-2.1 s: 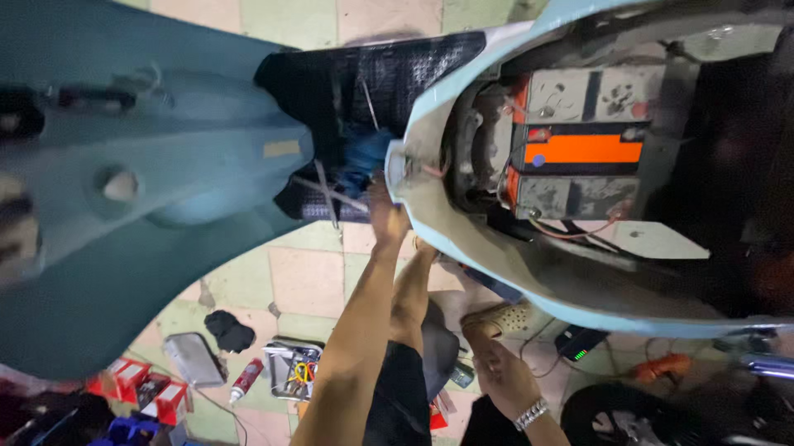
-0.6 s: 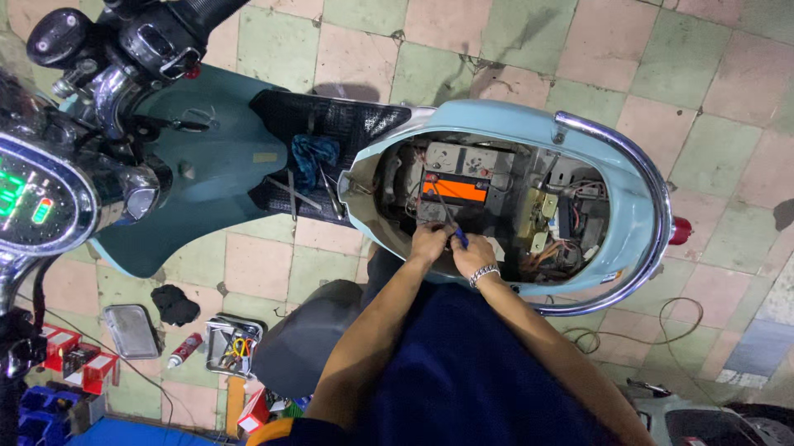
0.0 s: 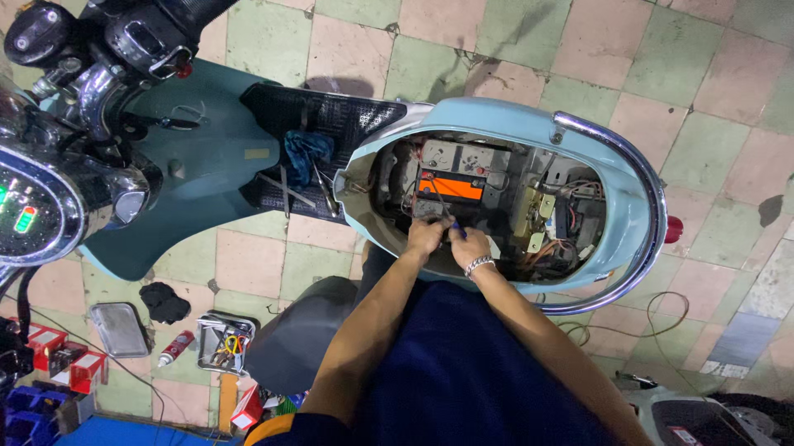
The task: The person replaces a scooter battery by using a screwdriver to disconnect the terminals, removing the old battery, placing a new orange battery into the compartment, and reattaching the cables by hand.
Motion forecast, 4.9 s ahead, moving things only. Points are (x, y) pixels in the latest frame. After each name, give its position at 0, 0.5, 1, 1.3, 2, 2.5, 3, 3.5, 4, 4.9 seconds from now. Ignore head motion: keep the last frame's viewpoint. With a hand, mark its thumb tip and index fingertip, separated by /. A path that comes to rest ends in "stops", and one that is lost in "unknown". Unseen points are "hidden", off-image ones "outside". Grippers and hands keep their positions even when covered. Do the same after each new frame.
blue-handled screwdriver: (450, 218) (452, 209) (451, 209) (453, 189) (455, 207) (437, 219) (424, 238) (412, 238) (425, 237) (444, 253)
left hand: (451, 217)/(447, 220) (450, 193)/(448, 198) (438, 196)/(441, 198) (425, 190)/(435, 199) (434, 200)/(434, 187) (432, 189)/(434, 179) (436, 196)/(444, 184) (434, 195)/(438, 182) (417, 180)/(413, 172) (432, 180)/(434, 172)
right hand: (453, 228)/(458, 237) (454, 201)/(447, 206) (441, 191)/(445, 200) (448, 189)/(450, 191) (432, 187)/(445, 170) (455, 192)/(448, 192) (434, 191)/(432, 194) (432, 186)/(431, 192) (438, 182)/(434, 189) (446, 206)/(436, 213)

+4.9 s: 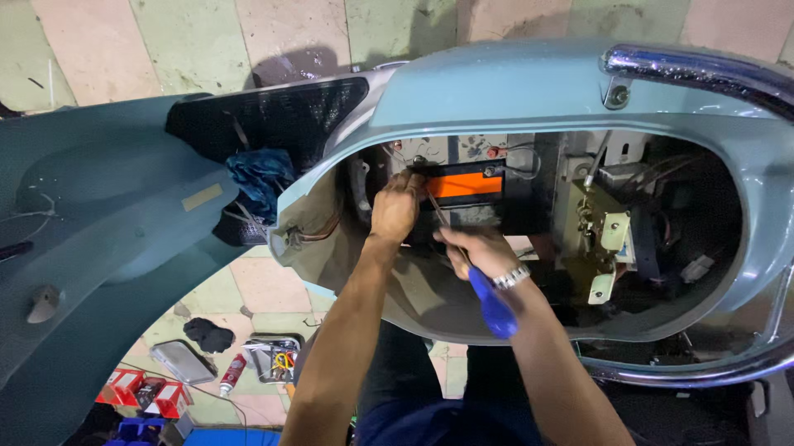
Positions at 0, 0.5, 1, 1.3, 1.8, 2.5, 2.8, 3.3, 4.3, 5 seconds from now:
blue-handled screwdriver: (469, 265) (466, 265) (436, 262) (522, 257) (511, 257) (522, 220) (518, 208) (507, 219) (529, 218) (534, 215)
short battery jumper wire: (401, 195) (403, 196) (406, 205) (400, 213) stops
black battery cable: hidden hidden hidden (499, 233) (484, 234) (498, 207) (490, 206) hidden hidden (485, 220)
left hand: (420, 190)/(421, 177) (417, 221)/(410, 214) (415, 219)/(423, 219) (518, 236)/(517, 239) (511, 235)/(506, 233) (507, 199)/(510, 198) (505, 211)/(499, 192) (513, 216)/(518, 192) (524, 218)/(504, 204) (492, 183)/(491, 167)
right hand: (446, 231)/(433, 243) (458, 250)/(437, 257) (437, 291)/(433, 275) (510, 300)/(520, 295) (508, 295)/(516, 279) (533, 237)/(536, 244) (527, 247)/(533, 246) (521, 255)/(509, 212) (536, 245)/(545, 195) (541, 244)/(540, 154)

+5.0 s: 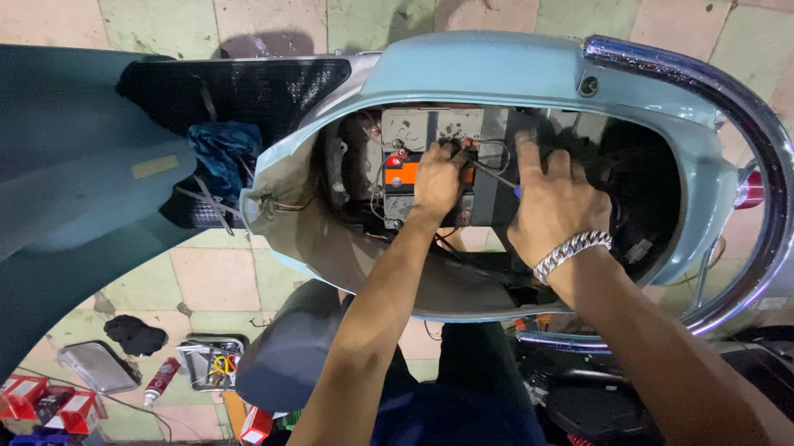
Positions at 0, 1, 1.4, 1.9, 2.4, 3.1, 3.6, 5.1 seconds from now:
blue-handled screwdriver: (511, 186) (556, 220) (528, 247) (267, 299) (261, 263) (268, 175) (268, 146) (268, 146)
black battery cable: (457, 204) (442, 235) (444, 239) hidden hidden hidden hidden hidden
left hand: (465, 169)/(465, 154) (451, 172)/(449, 165) (431, 195)/(438, 208) (249, 218)/(257, 215) (252, 186)/(259, 186) (269, 191)/(266, 196) (391, 202)/(395, 189) (375, 139)/(363, 139)
right hand: (520, 208)/(526, 120) (575, 247)/(585, 231) (550, 291)/(546, 274) (315, 353)/(316, 340) (282, 296)/(286, 286) (272, 341)/(268, 327) (452, 207)/(464, 176) (444, 177)/(459, 164)

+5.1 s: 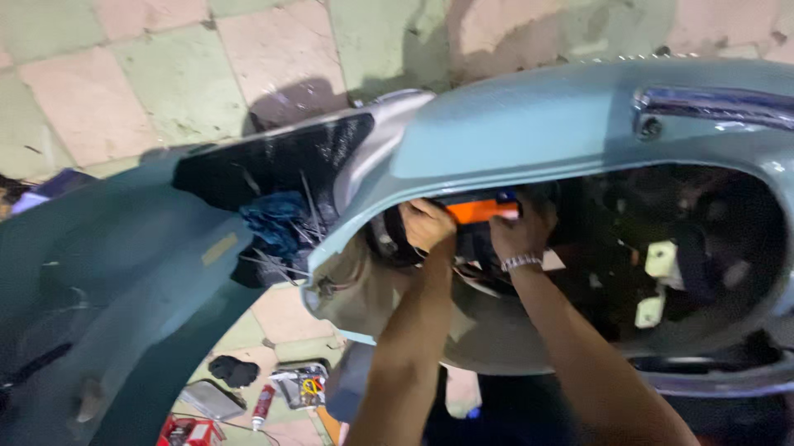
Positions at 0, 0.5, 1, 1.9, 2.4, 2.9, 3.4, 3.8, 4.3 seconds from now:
orange and black battery: (480, 209) (472, 211) (463, 229) (474, 270) (479, 276) (470, 273) outside outside outside
left hand: (412, 192)/(400, 189) (410, 189)/(404, 192) (409, 204)/(396, 194) (414, 258)/(425, 279) (480, 319)/(487, 255) (485, 320)/(476, 258) outside outside outside
right hand: (491, 211)/(505, 192) (469, 218)/(513, 186) (491, 183)/(491, 181) (523, 254)/(514, 276) (500, 242)/(491, 250) (492, 280)/(487, 240) outside outside outside

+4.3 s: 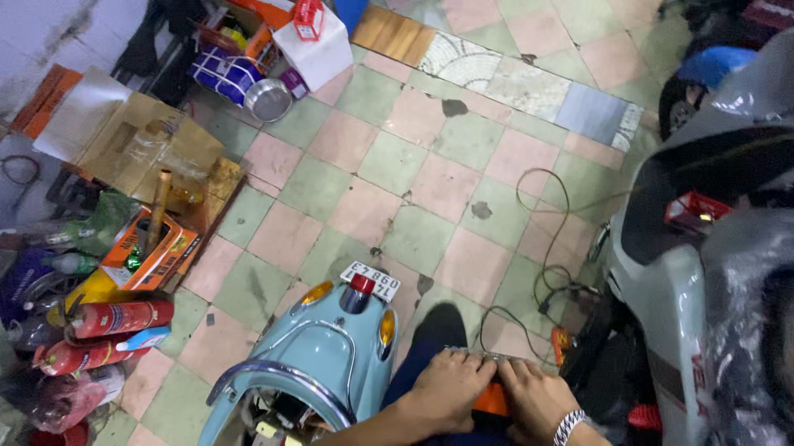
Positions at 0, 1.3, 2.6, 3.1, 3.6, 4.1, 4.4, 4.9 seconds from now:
orange and black battery: (491, 395) outside (240, 7) (252, 35) (264, 7) hidden hidden hidden
left hand: (464, 418)/(484, 369) outside (241, 19)/(231, 12) (253, 46)/(243, 37) (236, 26)/(235, 25) (331, 14)/(339, 19) (398, 36)/(404, 43) (507, 185)/(514, 196)
right hand: (516, 426)/(499, 359) outside (234, 84)/(241, 91) (229, 78)/(236, 86) (247, 42)/(255, 50) (321, 30)/(329, 42) (353, 67)/(360, 81) (410, 163)/(403, 173)

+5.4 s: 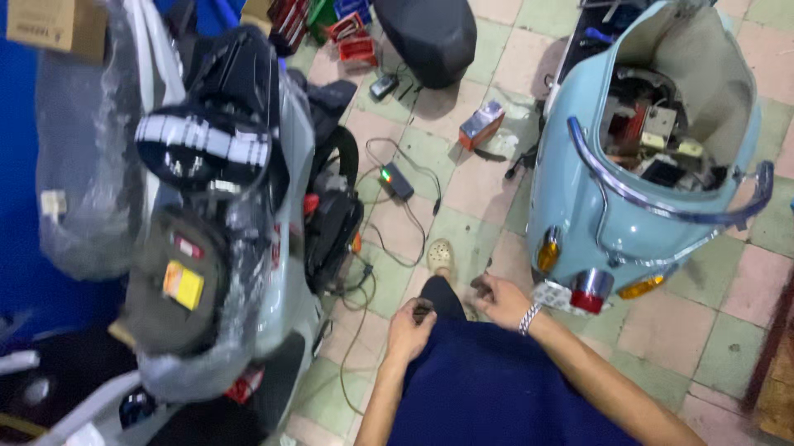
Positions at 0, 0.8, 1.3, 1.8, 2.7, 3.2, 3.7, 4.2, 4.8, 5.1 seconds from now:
left hand: (434, 314)/(430, 305) (445, 76)/(442, 74) outside outside outside outside outside outside/(544, 1) (525, 44)/(524, 48) (522, 47)/(520, 52)
right hand: (475, 296)/(474, 281) (494, 113)/(506, 111) (539, 74)/(548, 78) outside outside/(573, 1) (577, 40)/(582, 47) (594, 37)/(604, 40) (550, 51)/(552, 69) (509, 105)/(516, 124) (510, 109)/(521, 126)

